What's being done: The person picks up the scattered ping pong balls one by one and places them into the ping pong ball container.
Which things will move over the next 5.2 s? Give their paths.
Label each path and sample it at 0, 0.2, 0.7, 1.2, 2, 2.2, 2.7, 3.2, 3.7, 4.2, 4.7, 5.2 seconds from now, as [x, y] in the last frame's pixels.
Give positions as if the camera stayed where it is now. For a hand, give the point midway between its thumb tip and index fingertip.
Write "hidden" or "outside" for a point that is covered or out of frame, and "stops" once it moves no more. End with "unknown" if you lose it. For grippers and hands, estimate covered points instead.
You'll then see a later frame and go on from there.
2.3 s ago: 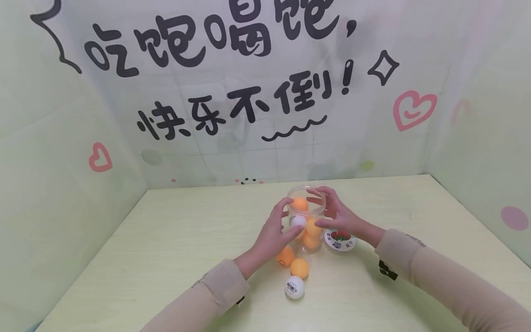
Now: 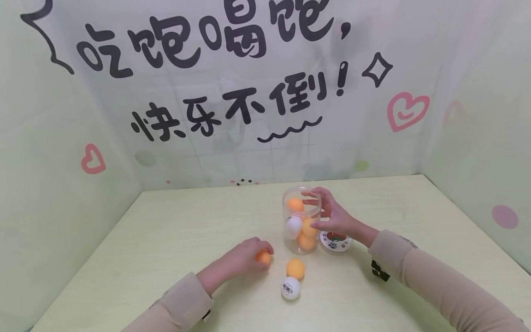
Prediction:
orange ping pong ball: [263, 258] [263, 253] [259, 225] [261, 200] [284, 185] [287, 188] [311, 209] stops
white ping pong ball: [290, 289] [290, 289] [290, 289] [290, 289] [290, 289] [290, 289] [290, 289] [290, 289] [290, 289] [292, 288] [283, 296] [278, 301]
left hand: [262, 261] [262, 255] [260, 224] [261, 199] [281, 185] [285, 187] [284, 189] [280, 199] [279, 232] [286, 284] [280, 299] [275, 307]

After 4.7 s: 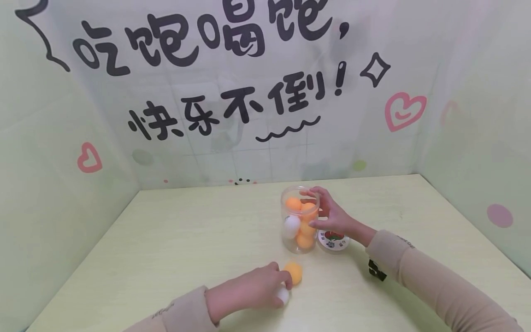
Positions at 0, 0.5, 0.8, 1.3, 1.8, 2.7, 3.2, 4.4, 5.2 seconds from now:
white ping pong ball: [281, 295] [277, 300] [274, 299] [268, 284] [266, 244] [277, 188] [287, 186] [296, 212] [296, 212]
left hand: [278, 298] [273, 306] [272, 305] [265, 287] [266, 246] [277, 185] [287, 183] [287, 192] [291, 232]

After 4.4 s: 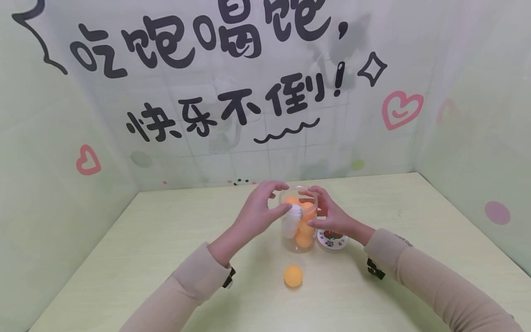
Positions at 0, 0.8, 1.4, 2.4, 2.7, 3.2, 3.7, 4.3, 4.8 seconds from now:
yellow-orange ping pong ball: [293, 276] [293, 276] [290, 280] [287, 286] [286, 287] [282, 276] [278, 256] [274, 230] [276, 207]
left hand: [282, 196] [286, 237] [289, 280] [281, 291] [280, 291] [277, 280] [274, 260] [271, 233] [274, 207]

